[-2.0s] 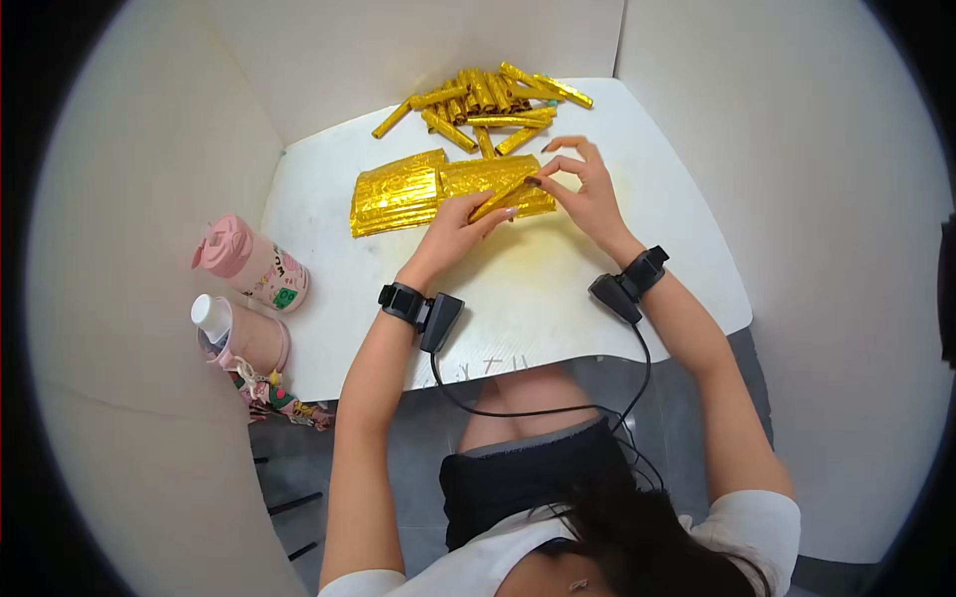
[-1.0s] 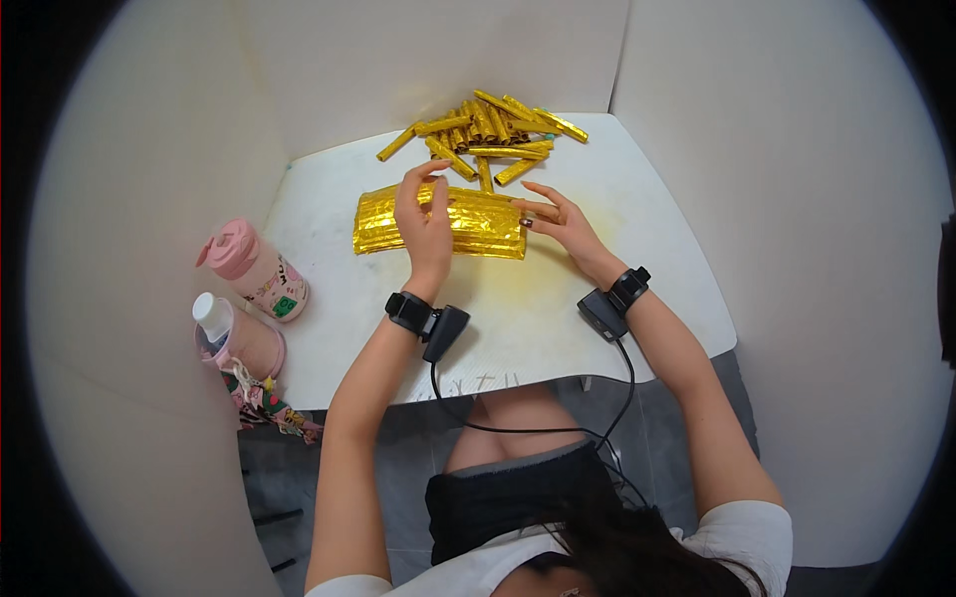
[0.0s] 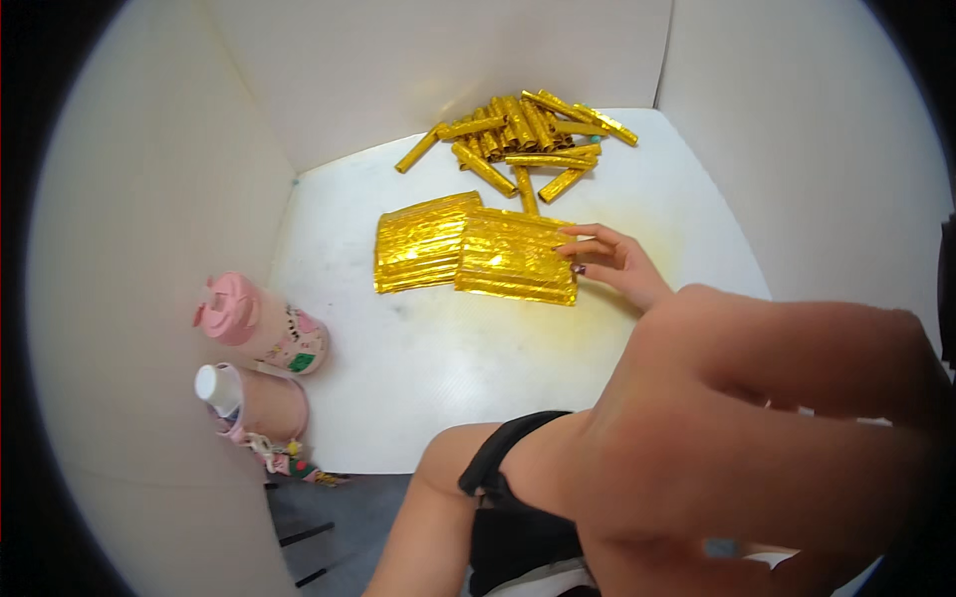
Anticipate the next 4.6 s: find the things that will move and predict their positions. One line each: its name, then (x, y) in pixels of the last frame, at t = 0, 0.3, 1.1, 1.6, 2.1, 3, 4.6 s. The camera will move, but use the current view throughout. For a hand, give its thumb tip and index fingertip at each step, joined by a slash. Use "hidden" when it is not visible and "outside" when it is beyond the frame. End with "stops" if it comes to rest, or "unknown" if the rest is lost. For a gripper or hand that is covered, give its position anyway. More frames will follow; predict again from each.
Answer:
gold foil paper sheet: (517, 255) (519, 251) (538, 248) (557, 262) (565, 264) (569, 266) (566, 240)
left hand: (861, 511)/(871, 520) (857, 470)/(869, 463) (545, 275)/(546, 225) (528, 245)/(527, 230) (524, 243)/(522, 227) (524, 252)/(527, 244) (554, 266)/(544, 252)
right hand: (581, 273)/(564, 234) (581, 284)/(564, 251) (578, 255)/(564, 243) (591, 228)/(579, 212) (602, 225)/(587, 214) (599, 228)/(606, 215) (594, 234)/(595, 223)

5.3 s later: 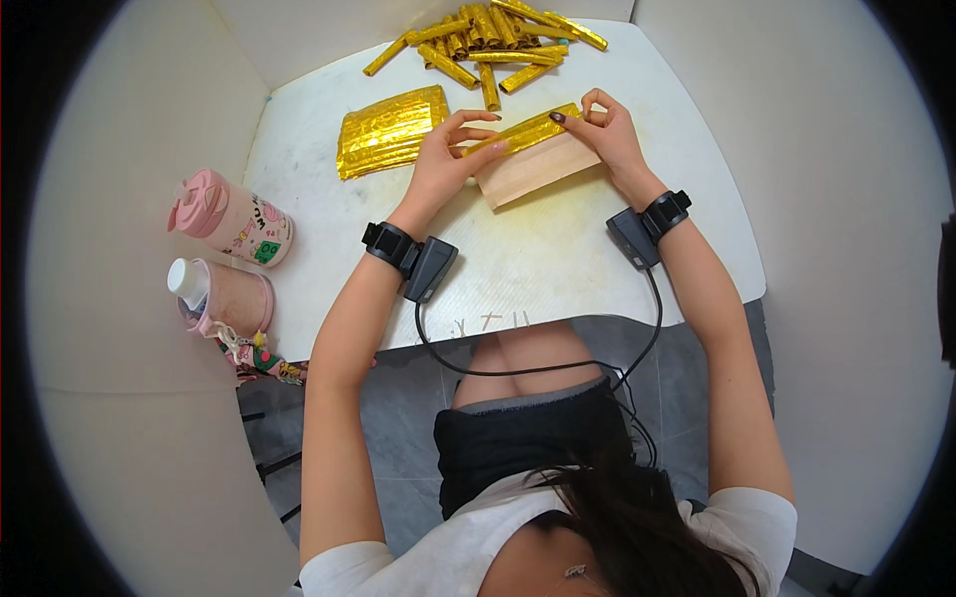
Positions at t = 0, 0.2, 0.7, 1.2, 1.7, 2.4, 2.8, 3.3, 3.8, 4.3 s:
gold foil paper sheet: (535, 155) (531, 161) (536, 173) (522, 160) (516, 144) (519, 142) (515, 174) (519, 185) (525, 185) (516, 178)
left hand: (502, 146)/(495, 120) (499, 146)/(497, 129) (512, 168)/(527, 148) (498, 161)/(513, 134) (516, 168)/(515, 133) (522, 170)/(514, 126) (526, 150)/(509, 121) (532, 159)/(521, 132) (512, 133)/(516, 137) (505, 125)/(505, 124)
right hand: (558, 116)/(585, 122) (558, 124)/(581, 120) (556, 128)/(551, 118) (576, 158)/(553, 137) (553, 136)/(552, 130) (565, 106)/(560, 94) (552, 122)/(540, 111) (536, 126)/(528, 117) (536, 130)/(530, 124) (540, 121)/(527, 114)

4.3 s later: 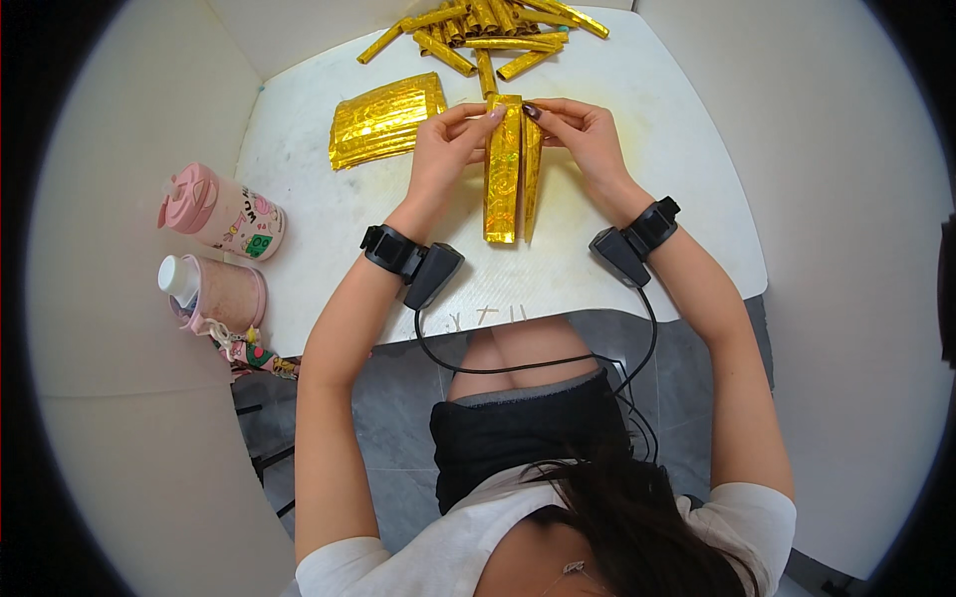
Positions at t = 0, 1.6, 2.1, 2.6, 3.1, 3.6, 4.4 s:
gold foil paper sheet: (512, 170) (523, 173) (502, 92) (510, 88) (504, 85) (485, 80) (500, 114)
left hand: (502, 116)/(501, 115) (502, 143)/(496, 107) (469, 101)/(450, 87) (490, 125)/(498, 114) (514, 149)/(510, 134) (524, 140)/(512, 136) (453, 93)/(441, 101)
right hand: (538, 112)/(525, 104) (544, 119)/(530, 90) (535, 136)/(520, 129) (533, 154)/(520, 131) (538, 126)/(535, 124) (540, 111)/(552, 97) (552, 102)/(554, 117)

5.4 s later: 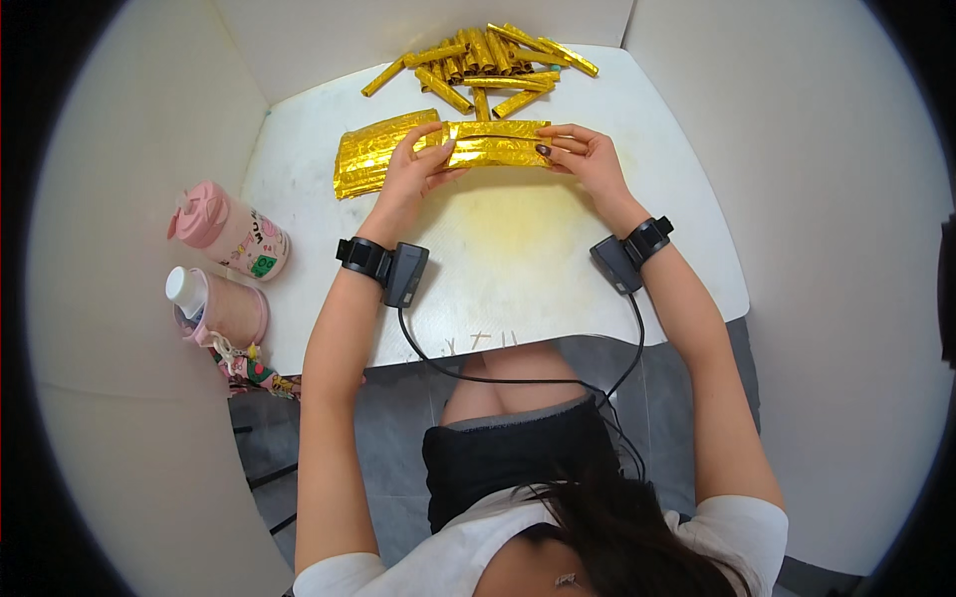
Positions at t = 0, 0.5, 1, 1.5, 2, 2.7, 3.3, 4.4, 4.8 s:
gold foil paper sheet: (493, 145) (496, 154) (496, 159) (496, 158) (493, 160) (495, 187) (502, 187) (503, 173) (495, 177)
left hand: (447, 144)/(441, 126) (447, 151)/(445, 133) (440, 148)/(451, 140) (442, 149)/(452, 145) (455, 154)/(461, 136) (481, 201)/(491, 180) (505, 196)/(505, 208) (506, 162)/(526, 157) (500, 161)/(518, 150)
right hand: (550, 146)/(540, 133) (551, 151)/(541, 140) (555, 155)/(544, 147) (547, 153)/(536, 136) (542, 158)/(534, 147) (542, 170)/(533, 162) (535, 176)/(526, 177) (539, 154)/(536, 147) (541, 146)/(533, 146)

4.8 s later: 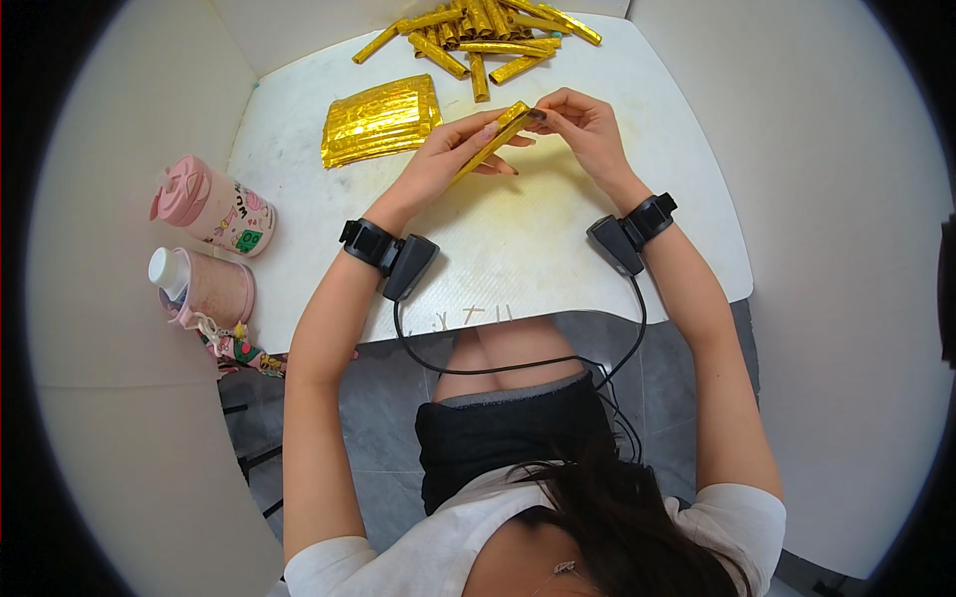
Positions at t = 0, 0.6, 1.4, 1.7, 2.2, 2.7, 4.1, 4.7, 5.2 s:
gold foil paper sheet: (490, 143) (485, 145) (472, 158) (474, 158) (484, 162) (488, 161) (494, 161) (491, 148) (478, 113)
left hand: (496, 126)/(516, 115) (491, 129)/(511, 115) (494, 130)/(501, 117) (495, 135)/(502, 117) (499, 133)/(502, 115) (501, 133)/(498, 123) (508, 145)/(504, 130) (499, 143)/(497, 134) (439, 90)/(451, 83)
right hand: (540, 111)/(532, 111) (535, 117)/(528, 117) (527, 122)/(514, 122) (523, 124)/(514, 123) (525, 120)/(520, 118) (528, 117)/(528, 114) (522, 122)/(529, 127) (534, 119)/(531, 113) (535, 118)/(532, 112)

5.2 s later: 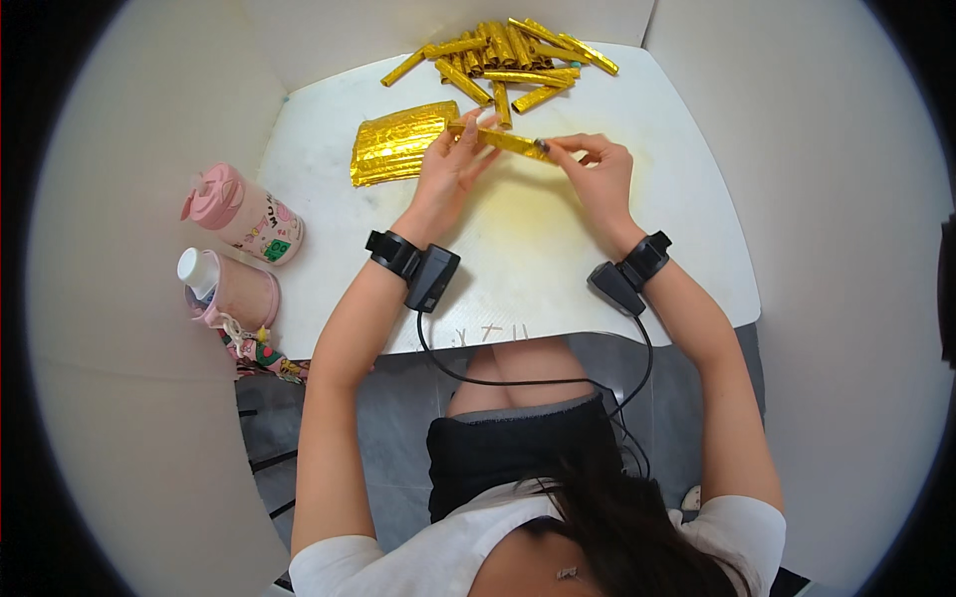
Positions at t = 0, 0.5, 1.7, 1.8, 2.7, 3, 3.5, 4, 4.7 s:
gold foil paper sheet: (500, 140) (482, 185) (500, 205) (499, 205) (497, 200) (491, 193) (505, 185) (504, 193) (502, 179)
left hand: (465, 118)/(476, 110) (482, 126)/(510, 148) (519, 153)/(530, 185) (519, 153)/(530, 185) (523, 154)/(525, 185) (517, 149)/(519, 177) (516, 148)/(523, 182) (514, 146)/(523, 190) (510, 141)/(517, 175)
right hand: (554, 147)/(551, 141) (546, 144)/(538, 129) (538, 164)/(539, 154) (537, 163)/(539, 154) (540, 161)/(534, 149) (536, 162)/(528, 144) (531, 164)/(533, 146) (542, 164)/(536, 149) (532, 164)/(527, 150)

